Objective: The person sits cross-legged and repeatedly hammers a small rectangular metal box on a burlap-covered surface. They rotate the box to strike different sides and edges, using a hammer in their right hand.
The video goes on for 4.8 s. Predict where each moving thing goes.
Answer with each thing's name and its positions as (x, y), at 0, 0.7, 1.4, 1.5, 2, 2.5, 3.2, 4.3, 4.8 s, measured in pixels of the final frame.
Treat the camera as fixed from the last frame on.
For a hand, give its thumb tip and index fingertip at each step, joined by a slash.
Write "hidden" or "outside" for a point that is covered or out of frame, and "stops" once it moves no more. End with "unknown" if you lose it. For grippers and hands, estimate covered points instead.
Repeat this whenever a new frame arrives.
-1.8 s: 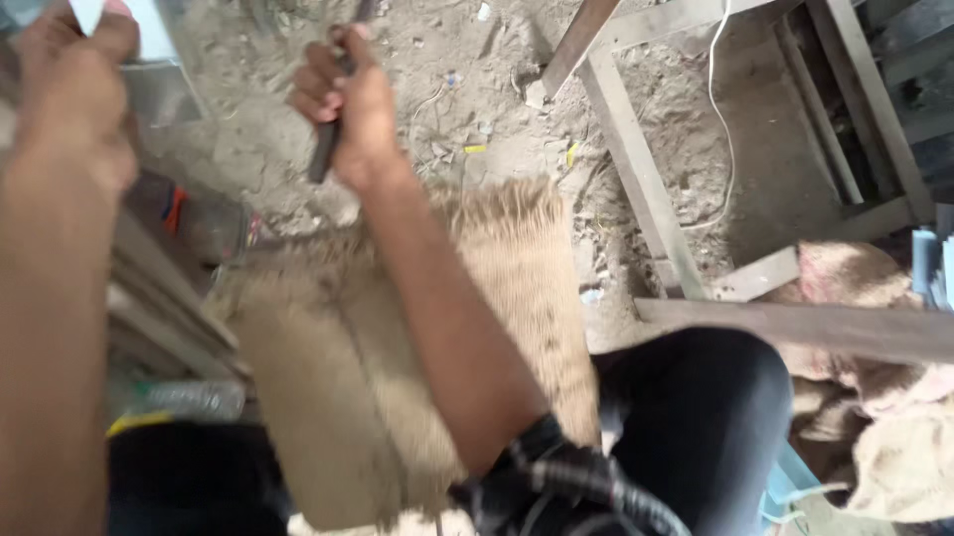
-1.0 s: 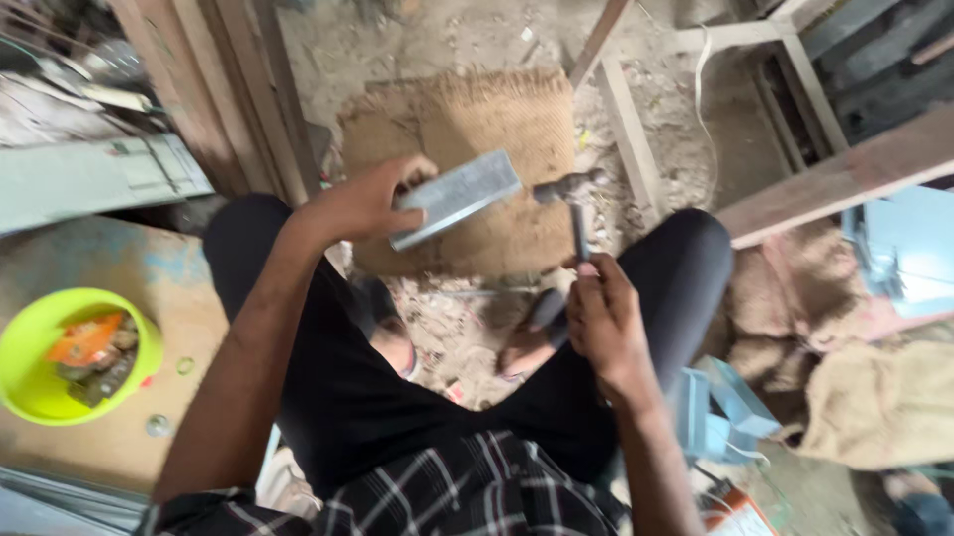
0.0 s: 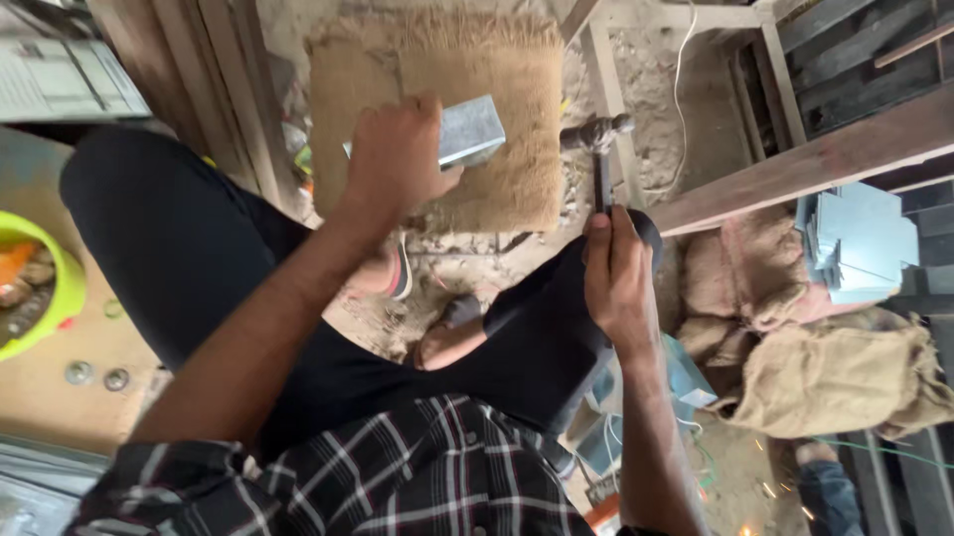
rectangular sheet-metal box: (428, 146) (436, 161) (448, 158) (447, 157) (457, 160) (451, 161) (450, 147) (437, 148) (435, 145)
ball-peen hammer: (602, 186) (555, 154) (538, 149) (536, 153) (537, 153) (534, 159) (548, 170) (596, 208) (558, 199)
left hand: (455, 173)/(427, 119) (468, 191)/(434, 138) (476, 192)/(441, 129) (481, 190)/(447, 124) (487, 177)/(455, 127) (485, 185)/(452, 134) (481, 175)/(459, 126) (460, 175)/(445, 127) (466, 176)/(446, 126)
right hand: (599, 235)/(614, 217) (557, 163)/(540, 187) (531, 164)/(524, 178) (532, 168)/(524, 181) (533, 162)/(531, 152) (535, 174)/(529, 166) (547, 182)/(534, 199) (596, 241)/(597, 187) (587, 240)/(606, 203)

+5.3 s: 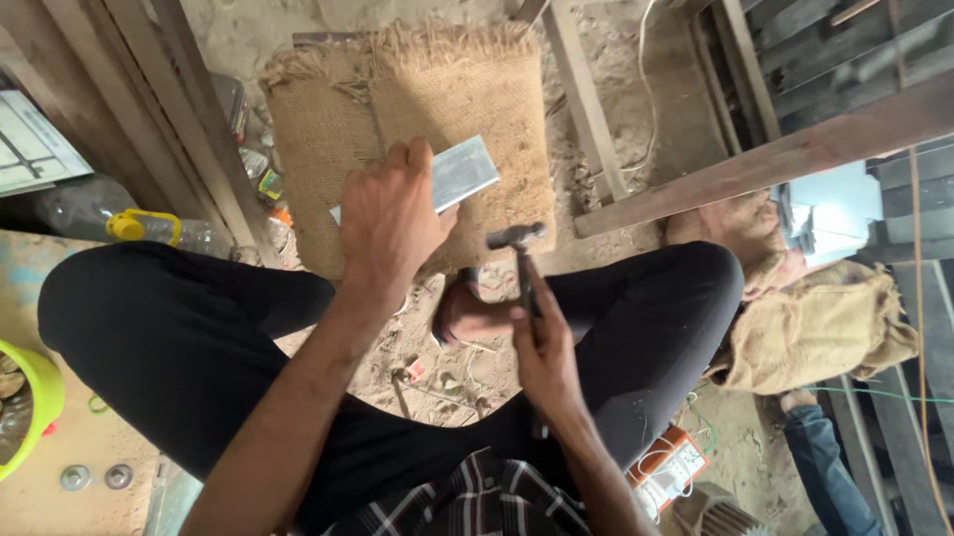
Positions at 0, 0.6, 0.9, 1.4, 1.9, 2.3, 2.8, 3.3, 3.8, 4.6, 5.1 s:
rectangular sheet-metal box: (416, 191) (420, 179) (428, 189) (421, 214) (407, 177) (412, 182) (407, 176) (406, 149) (405, 126) (390, 117) (423, 132)
ball-peen hammer: (528, 298) (530, 324) (551, 312) (569, 271) (557, 262) (541, 270) (543, 271) (668, 235) (577, 283) (577, 283) (574, 226)
left hand: (445, 208)/(413, 167) (449, 202)/(416, 158) (452, 207)/(428, 166) (474, 255)/(454, 243) (458, 227)/(435, 194) (375, 150)/(314, 109) (342, 147)/(334, 122) unknown
right hand: (515, 311)/(535, 263) (517, 344)/(546, 293) (544, 329)/(573, 280) (551, 280)/(584, 240) (545, 276)/(572, 233) (536, 281)/(553, 237) (540, 278)/(551, 234) (639, 261)/(673, 212) (581, 308)/(581, 260) (576, 293)/(596, 249) (582, 244)/(594, 190)

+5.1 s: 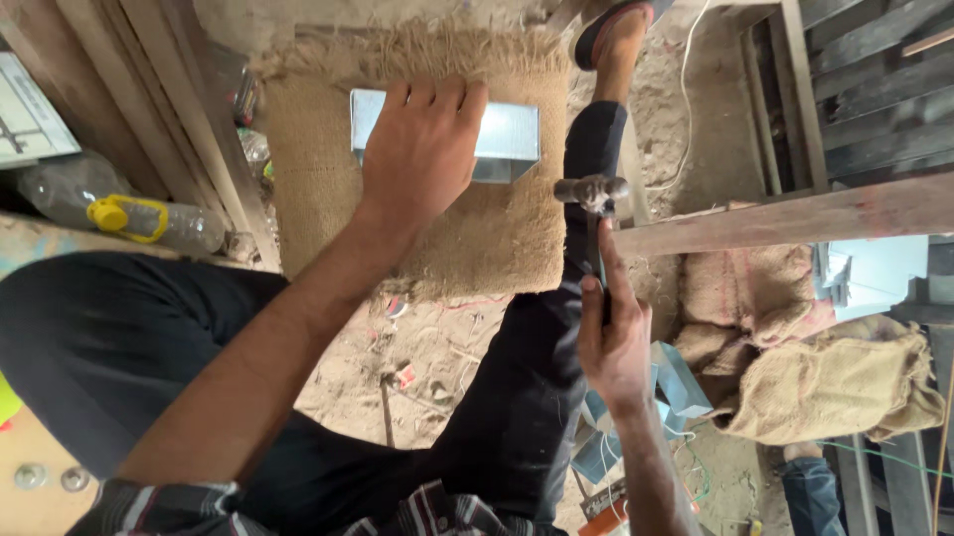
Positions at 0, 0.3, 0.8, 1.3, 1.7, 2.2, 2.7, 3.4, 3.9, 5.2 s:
rectangular sheet-metal box: (444, 137) (440, 140) (442, 142) (438, 129) (447, 129) (440, 128) (396, 90) (431, 126) (440, 126) (439, 140)
ball-peen hammer: (595, 256) (821, 217) (691, 139) (581, 190) (801, 258) (604, 292) (594, 300) (552, 314) (688, 326) (585, 246)
left hand: (456, 127)/(464, 93) (452, 131)/(457, 94) (450, 124)/(454, 86) (441, 115)/(442, 80) (451, 107)/(452, 81) (473, 165)/(461, 77) (449, 95)/(394, 9) (483, 113)/(372, 22) (473, 93)/(378, 42) (433, 97)/(417, 55)
right hand: (601, 276)/(622, 220) (748, 238)/(821, 205) (685, 202)/(706, 137) (579, 230)/(585, 168) (655, 242)/(684, 210) (597, 310)/(629, 262) (583, 323)/(614, 275) (552, 339)/(560, 291) (602, 316)/(635, 291) (581, 271)/(616, 211)

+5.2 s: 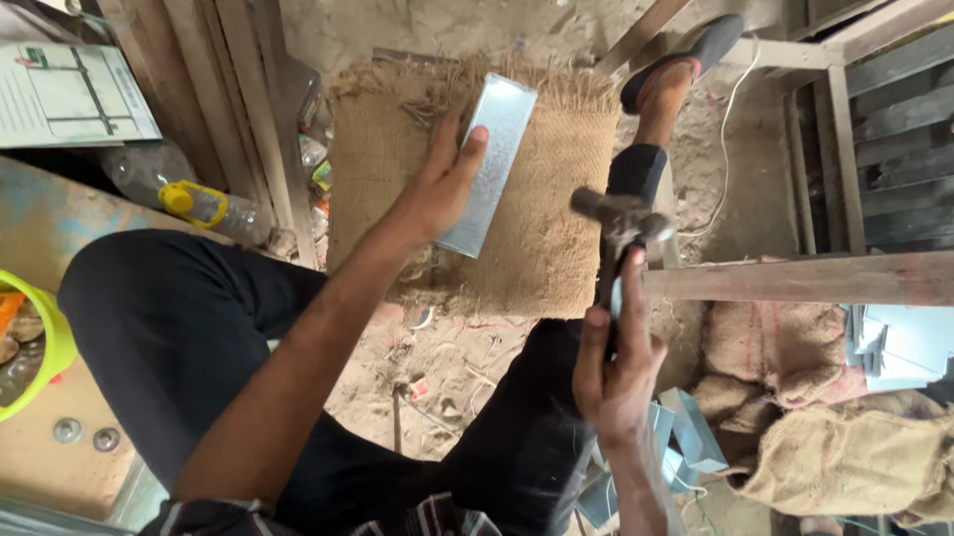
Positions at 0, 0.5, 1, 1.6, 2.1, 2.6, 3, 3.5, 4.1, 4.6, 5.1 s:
rectangular sheet-metal box: (486, 165) (485, 163) (492, 160) (533, 179) (515, 129) (519, 129) (523, 134) (513, 137) (518, 142) (463, 222) (451, 196)
ball-peen hammer: (617, 283) (604, 240) (619, 171) (607, 312) (624, 329) (724, 289) (671, 236) (691, 216) (871, 205) (660, 320) (633, 278)
left hand: (488, 126)/(476, 85) (486, 132)/(477, 81) (491, 138)/(482, 93) (558, 208)/(503, 101) (549, 198)/(461, 96) (541, 199)/(456, 99) (541, 201)/(453, 97) (536, 207)/(453, 97) (534, 212)/(453, 100) (477, 247)/(482, 150) (481, 224)/(483, 163)
right hand: (611, 307)/(651, 254) (583, 269)/(616, 218) (596, 194)/(632, 136) (595, 328)/(629, 289) (616, 349)/(611, 360) (706, 323)/(699, 314) (672, 292)/(656, 290) (702, 264)/(704, 258) (811, 236)/(773, 257) (659, 342)/(642, 354) (632, 297)/(639, 315)

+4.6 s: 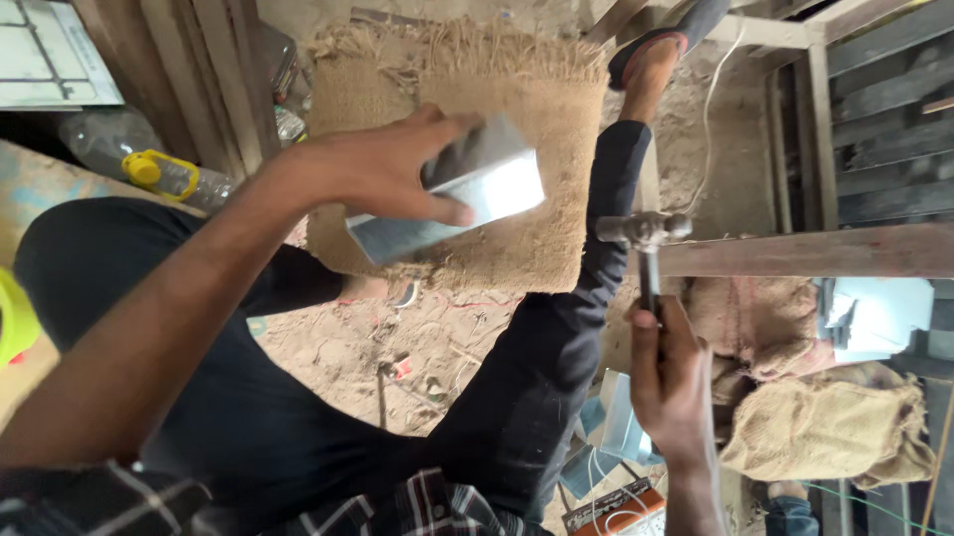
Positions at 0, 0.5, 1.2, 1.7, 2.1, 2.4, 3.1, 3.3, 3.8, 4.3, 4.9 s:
rectangular sheet-metal box: (450, 194) (438, 167) (442, 163) (440, 158) (443, 155) (442, 154) (437, 152) (442, 154) (479, 127) (466, 145) (478, 157)
ball-peen hammer: (650, 293) (624, 251) (591, 159) (569, 157) (681, 165) (714, 146) (579, 213) (592, 282) (599, 318) (586, 262) (622, 269)
left hand: (466, 220)/(470, 118) (468, 196)/(471, 131) (461, 151)/(460, 110) (456, 154)/(456, 109) (459, 158)/(457, 111) (458, 154)/(457, 107) (467, 167)/(450, 110) (470, 167)/(454, 99) (498, 146)/(462, 74) (467, 114)/(464, 56) (483, 121)/(485, 59)
right hand: (649, 315)/(631, 328) (622, 270)/(629, 289) (593, 199)/(599, 192) (577, 187)/(587, 185) (640, 190)/(641, 171) (670, 207)/(660, 202) (555, 241)/(558, 232) (571, 288)/(570, 284) (582, 330)/(569, 326) (589, 282)/(576, 286) (583, 271)/(580, 270)

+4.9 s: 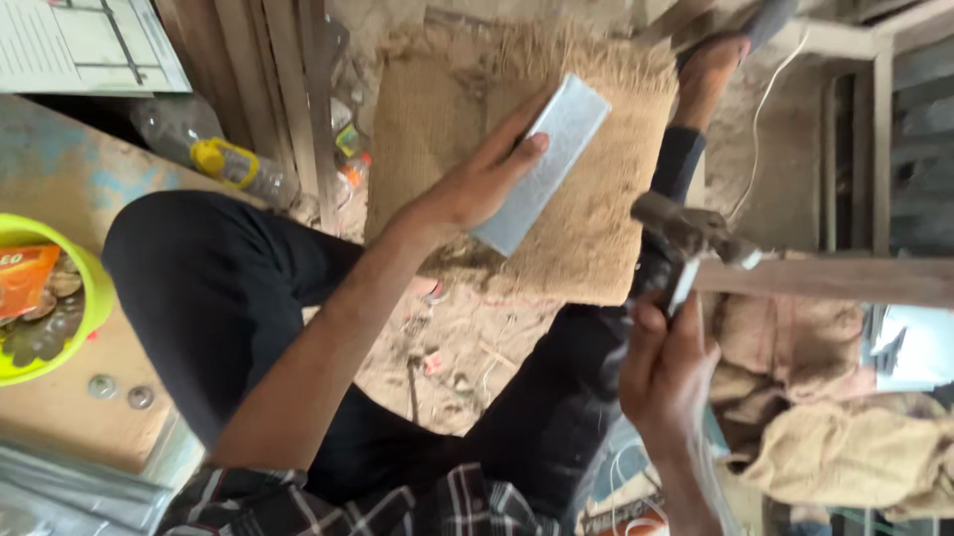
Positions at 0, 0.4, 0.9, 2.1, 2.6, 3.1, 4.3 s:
rectangular sheet-metal box: (538, 164) (539, 155) (555, 154) (558, 101) (563, 115) (563, 115) (555, 90)
ball-peen hammer: (680, 290) (812, 403) (628, 319) (667, 287) (929, 318) (867, 287) (638, 382)
left hand: (549, 128)/(556, 66) (546, 132)/(554, 74) (568, 134)/(557, 81) (583, 181)/(506, 54) (576, 185)/(507, 67) (572, 188)/(506, 69) (579, 165)/(499, 33)
right hand: (639, 288)/(634, 286) (706, 354)/(688, 335) (627, 336)/(615, 335) (670, 315)/(645, 329) (737, 289)/(709, 280) (732, 280)/(700, 286) (643, 394)/(607, 399)

